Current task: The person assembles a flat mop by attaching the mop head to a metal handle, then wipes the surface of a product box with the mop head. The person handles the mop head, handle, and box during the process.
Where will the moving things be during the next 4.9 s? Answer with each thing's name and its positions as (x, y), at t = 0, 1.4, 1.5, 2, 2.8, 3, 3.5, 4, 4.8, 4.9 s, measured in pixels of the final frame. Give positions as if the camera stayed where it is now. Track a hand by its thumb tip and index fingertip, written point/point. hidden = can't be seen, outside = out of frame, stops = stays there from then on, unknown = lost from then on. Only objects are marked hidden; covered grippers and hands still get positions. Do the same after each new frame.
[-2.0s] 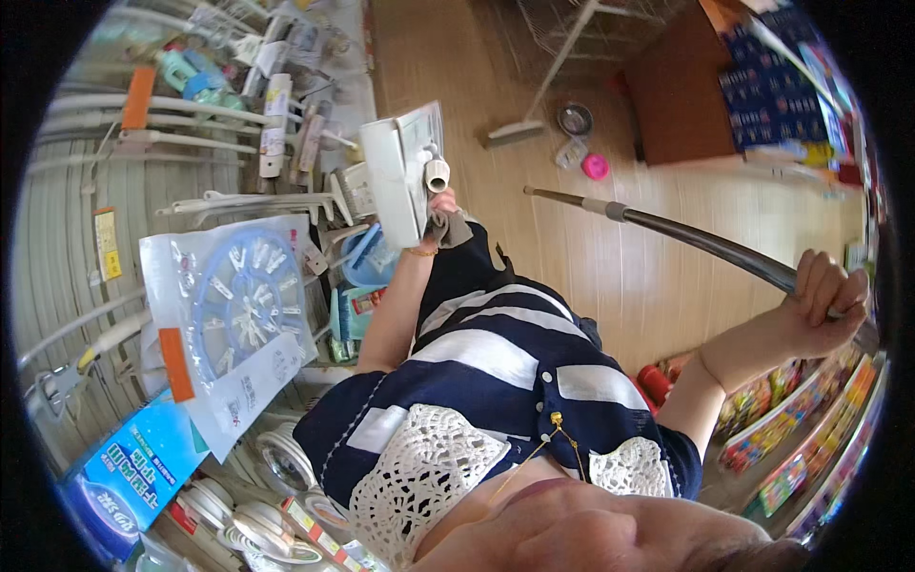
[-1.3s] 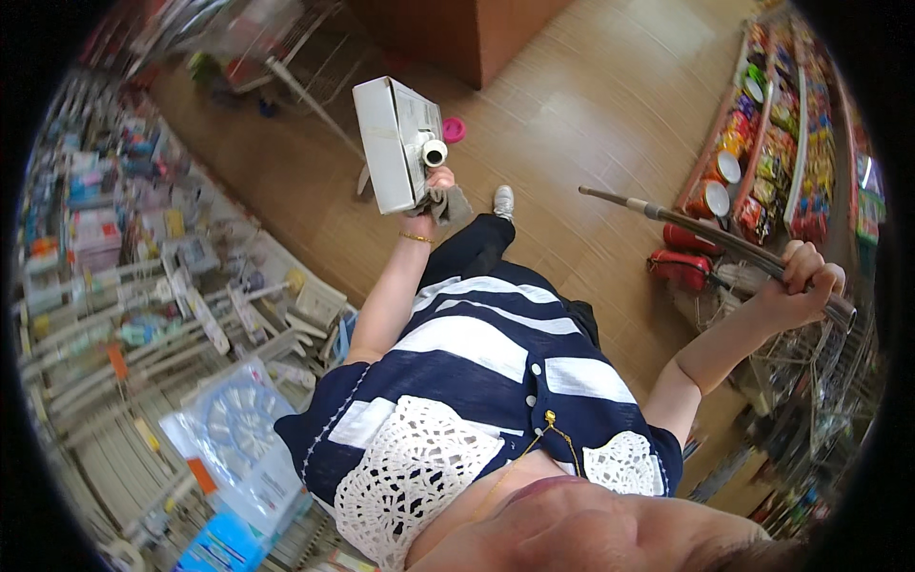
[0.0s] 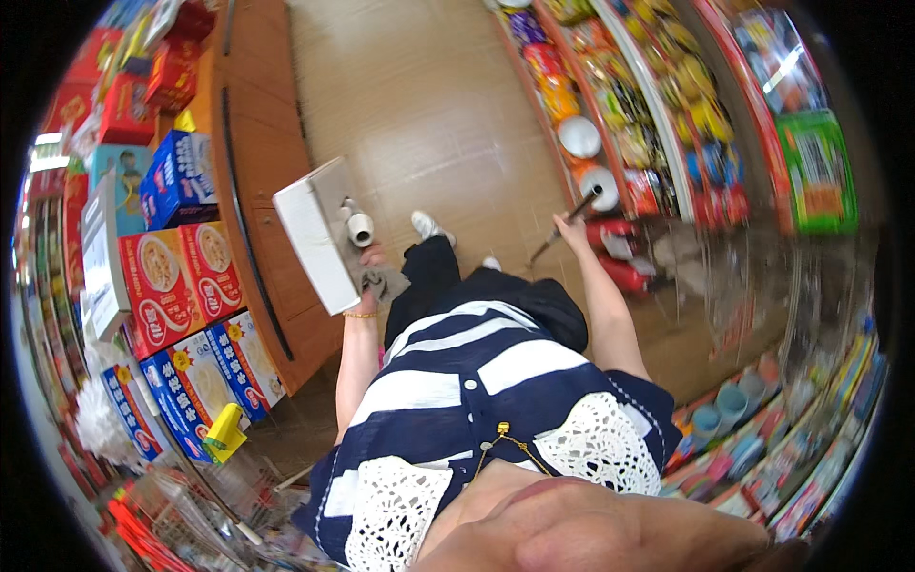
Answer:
flat mop head in gray and white box: (323, 233) outside outside outside outside outside outside outside hidden hidden
metal mop handle: (566, 223) outside outside outside outside outside outside outside hidden hidden
gray cloth: (383, 282) hidden hidden hidden (120, 51) (130, 43) (148, 31) (159, 24) hidden hidden
left hand: (336, 244)/(346, 241) (185, 41)/(207, 50) (190, 43)/(207, 54) (109, 37)/(104, 52) (103, 55)/(113, 47) (128, 72)/(133, 72) (154, 120)/(152, 126) (157, 29)/(154, 24) unknown
right hand: (553, 215)/(558, 226) outside/(248, 1) outside outside outside outside outside outside unknown

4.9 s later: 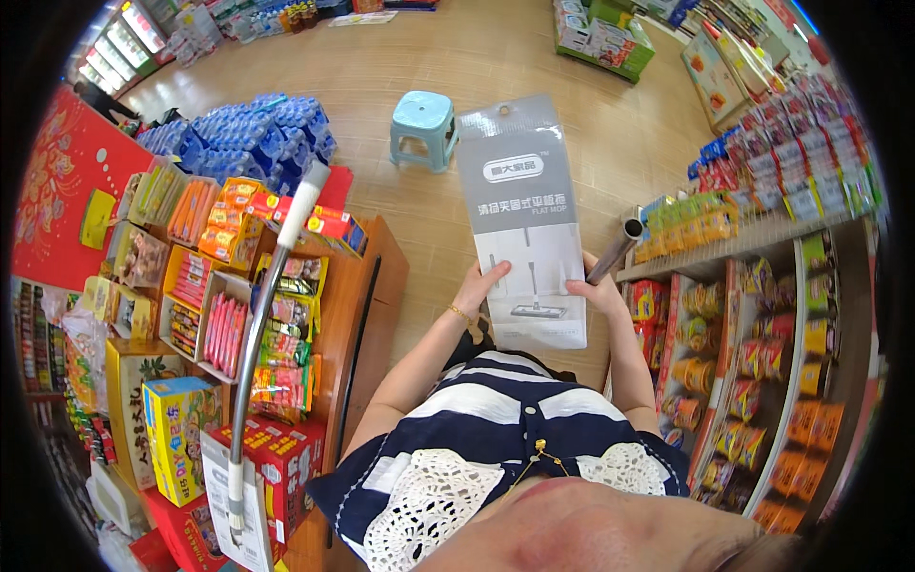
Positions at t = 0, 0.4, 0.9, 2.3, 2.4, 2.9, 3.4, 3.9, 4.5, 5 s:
flat mop head in gray and white box: (523, 222) (511, 126) (414, 93) (354, 37) (349, 45) (351, 38) (356, 37) (351, 41) (347, 44) (337, 41)
metal mop handle: (609, 257) (599, 137) (554, 79) (477, 10) (478, 9) (479, 20) (486, 25) (491, 32) (493, 34) (488, 41)
gray cloth: hidden hidden hidden (390, 40) (388, 49) (401, 42) (408, 41) (406, 40) (409, 47) (401, 52)
left hand: (507, 263)/(504, 254) (502, 151)/(501, 155) (426, 109)/(419, 117) (345, 36)/(348, 31) (344, 41)/(347, 37) (360, 37)/(371, 36) (355, 33)/(374, 28) (355, 43)/(368, 33) stops
right hand: (566, 284)/(564, 254) (571, 152)/(563, 142) (541, 74)/(536, 79) (464, 12)/(469, 14) (464, 11)/(470, 11) (466, 25)/(472, 22) (464, 33)/(469, 26) (458, 39)/(468, 34) (472, 27)/(485, 44) (466, 37)/(476, 47)

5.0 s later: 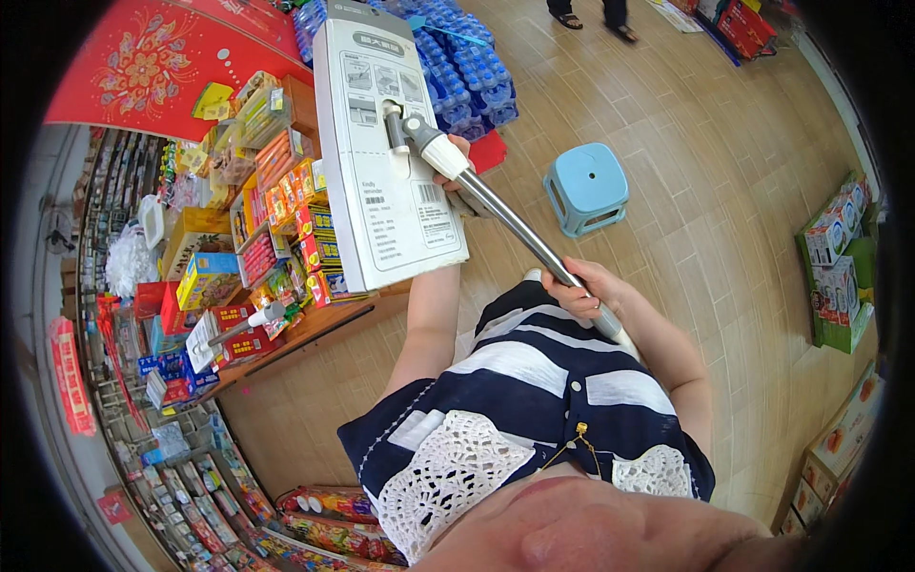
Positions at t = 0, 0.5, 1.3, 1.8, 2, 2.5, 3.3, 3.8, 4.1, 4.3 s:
flat mop head in gray and white box: (389, 146) (395, 141) (399, 140) (397, 139) (403, 142) (404, 132) (412, 147) (424, 135) (429, 122) (441, 102)
metal mop handle: (579, 290) (559, 289) (561, 287) (563, 284) (565, 290) (561, 271) (577, 314) (603, 319) (609, 313) (616, 313)
gray cloth: (469, 203) (466, 195) (468, 190) (469, 186) (480, 189) hidden hidden hidden (477, 173) (473, 169)
left hand: (424, 146)/(442, 139) (427, 139)/(443, 133) (423, 137)/(443, 129) (422, 135)/(444, 126) (426, 136)/(449, 127) (437, 130)/(459, 130) (446, 141)/(462, 138) (463, 120)/(482, 118) (465, 112)/(486, 111) (460, 111)/(481, 109)
right hand: (565, 253)/(548, 286) (529, 254)/(521, 260) (528, 255)/(539, 240) (528, 242)/(521, 252) (523, 246)/(524, 248) (534, 222)/(517, 241) (553, 303)/(563, 287) (590, 324)/(604, 322) (591, 322)/(607, 318) (601, 320)/(618, 316)

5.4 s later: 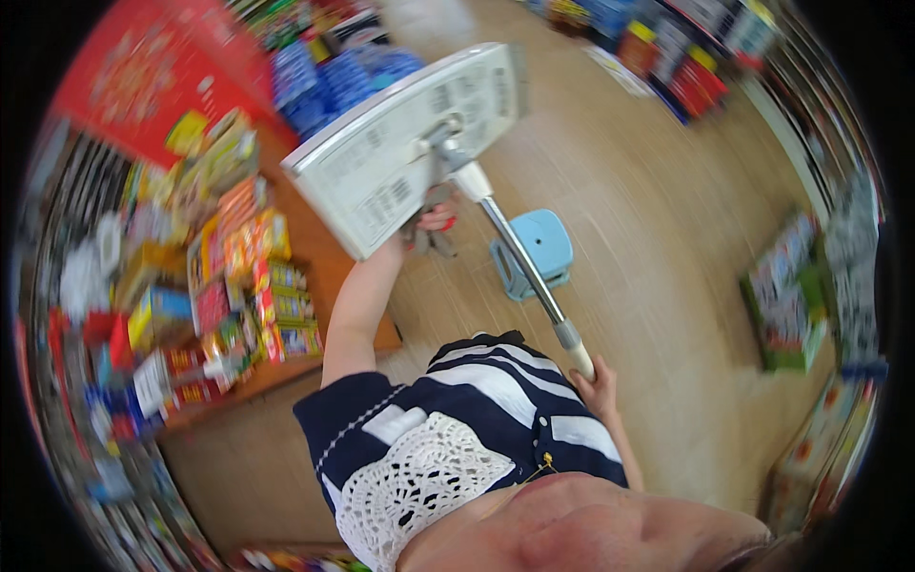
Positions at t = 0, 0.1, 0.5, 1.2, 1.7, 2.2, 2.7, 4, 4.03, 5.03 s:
flat mop head in gray and white box: (407, 146) (414, 148) (369, 239) (340, 252) (360, 175) (353, 119) (348, 110) stops
metal mop handle: (563, 329) (578, 325) (587, 312) (546, 306) (524, 257) (494, 134) (438, 85) (450, 72) (451, 73) (448, 82)
gray cloth: (432, 229) (443, 234) (431, 307) (392, 296) (393, 218) (385, 151) (391, 167) (355, 142) stops
left hand: (426, 182)/(449, 184) (428, 188)/(451, 187) (392, 266)/(415, 255) (357, 267)/(373, 259) (373, 184)/(390, 176) (364, 128)/(380, 119) (389, 153)/(386, 157) (384, 132)/(381, 126) stops
right hand: (571, 372)/(582, 368) (587, 368)/(598, 364) (618, 339)/(622, 328) (568, 329)/(576, 317) (534, 280)/(544, 272) (506, 143)/(515, 135) (451, 85)/(446, 74) (445, 64)/(449, 52) (447, 65)/(451, 52) (458, 56)/(472, 50)

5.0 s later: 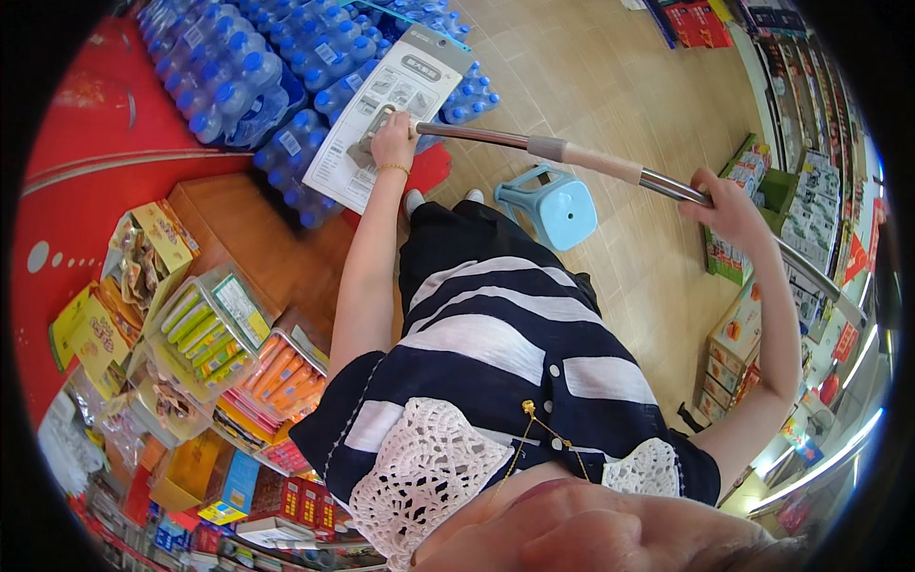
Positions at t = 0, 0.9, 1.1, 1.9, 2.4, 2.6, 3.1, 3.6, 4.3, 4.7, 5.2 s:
flat mop head in gray and white box: (386, 120) (386, 122) (388, 122) (391, 119) (410, 107) (409, 111) (404, 111) (392, 117) stops
metal mop handle: (615, 167) (619, 143) (615, 135) (594, 136) (606, 135) (623, 146) (626, 151) (610, 155) (593, 153) (576, 215) (564, 227)
gray cloth: (365, 150) (369, 150) (369, 151) (365, 158) (364, 148) (364, 145) (363, 135) (371, 139) (374, 142) (375, 153) (431, 167)
left hand: (412, 133)/(407, 119) (419, 129)/(413, 115) (419, 130)/(412, 113) (407, 134)/(389, 115) (414, 127)/(406, 118) (416, 124)/(407, 120) (412, 123)/(405, 120) (423, 123)/(418, 121) (426, 126)/(423, 120) (419, 135)/(411, 127) (411, 121)/(426, 125)
right hand: (682, 203)/(699, 203) (677, 157)/(673, 143) (709, 169)/(716, 159) (627, 142)/(613, 127) (580, 127)/(581, 126) (559, 148)/(565, 143) (544, 147)/(548, 140) (572, 163)/(584, 162) (575, 148)/(578, 142) (544, 201)/(556, 215) (543, 238)/(553, 234)

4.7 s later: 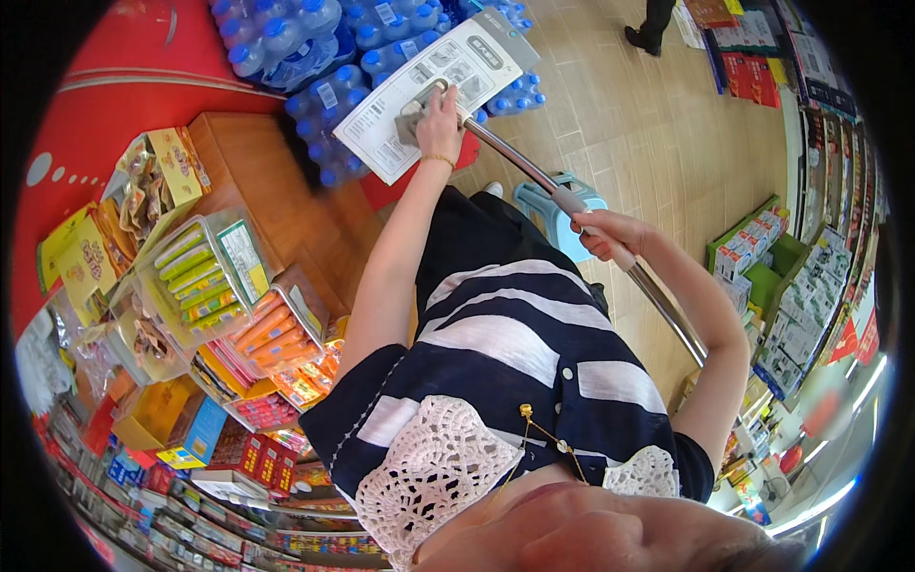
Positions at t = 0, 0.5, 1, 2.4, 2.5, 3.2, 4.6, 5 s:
flat mop head in gray and white box: (435, 97) (435, 95) (440, 95) (445, 98) (445, 97) (443, 98) (466, 89) (459, 93)
metal mop handle: (600, 236) (585, 244) (583, 255) (563, 265) (561, 265) (543, 253) (546, 225) (568, 228)
gray cloth: (409, 126) (462, 153) (467, 149) (464, 160) (464, 160) (465, 159) (457, 147) (464, 145)
left hand: (458, 118)/(452, 108) (452, 102)/(466, 109) (450, 99)/(464, 104) (449, 107)/(464, 121) (448, 107)/(462, 122) (459, 111)/(467, 123) (448, 91)/(463, 104) (444, 93)/(464, 109)
right hand: (574, 215)/(581, 232) (564, 252)/(575, 250) (564, 264)/(576, 263) (543, 256)/(543, 254) (539, 257)/(539, 255) (527, 214)/(514, 225) (602, 309)/(606, 311) (610, 306)/(628, 302)

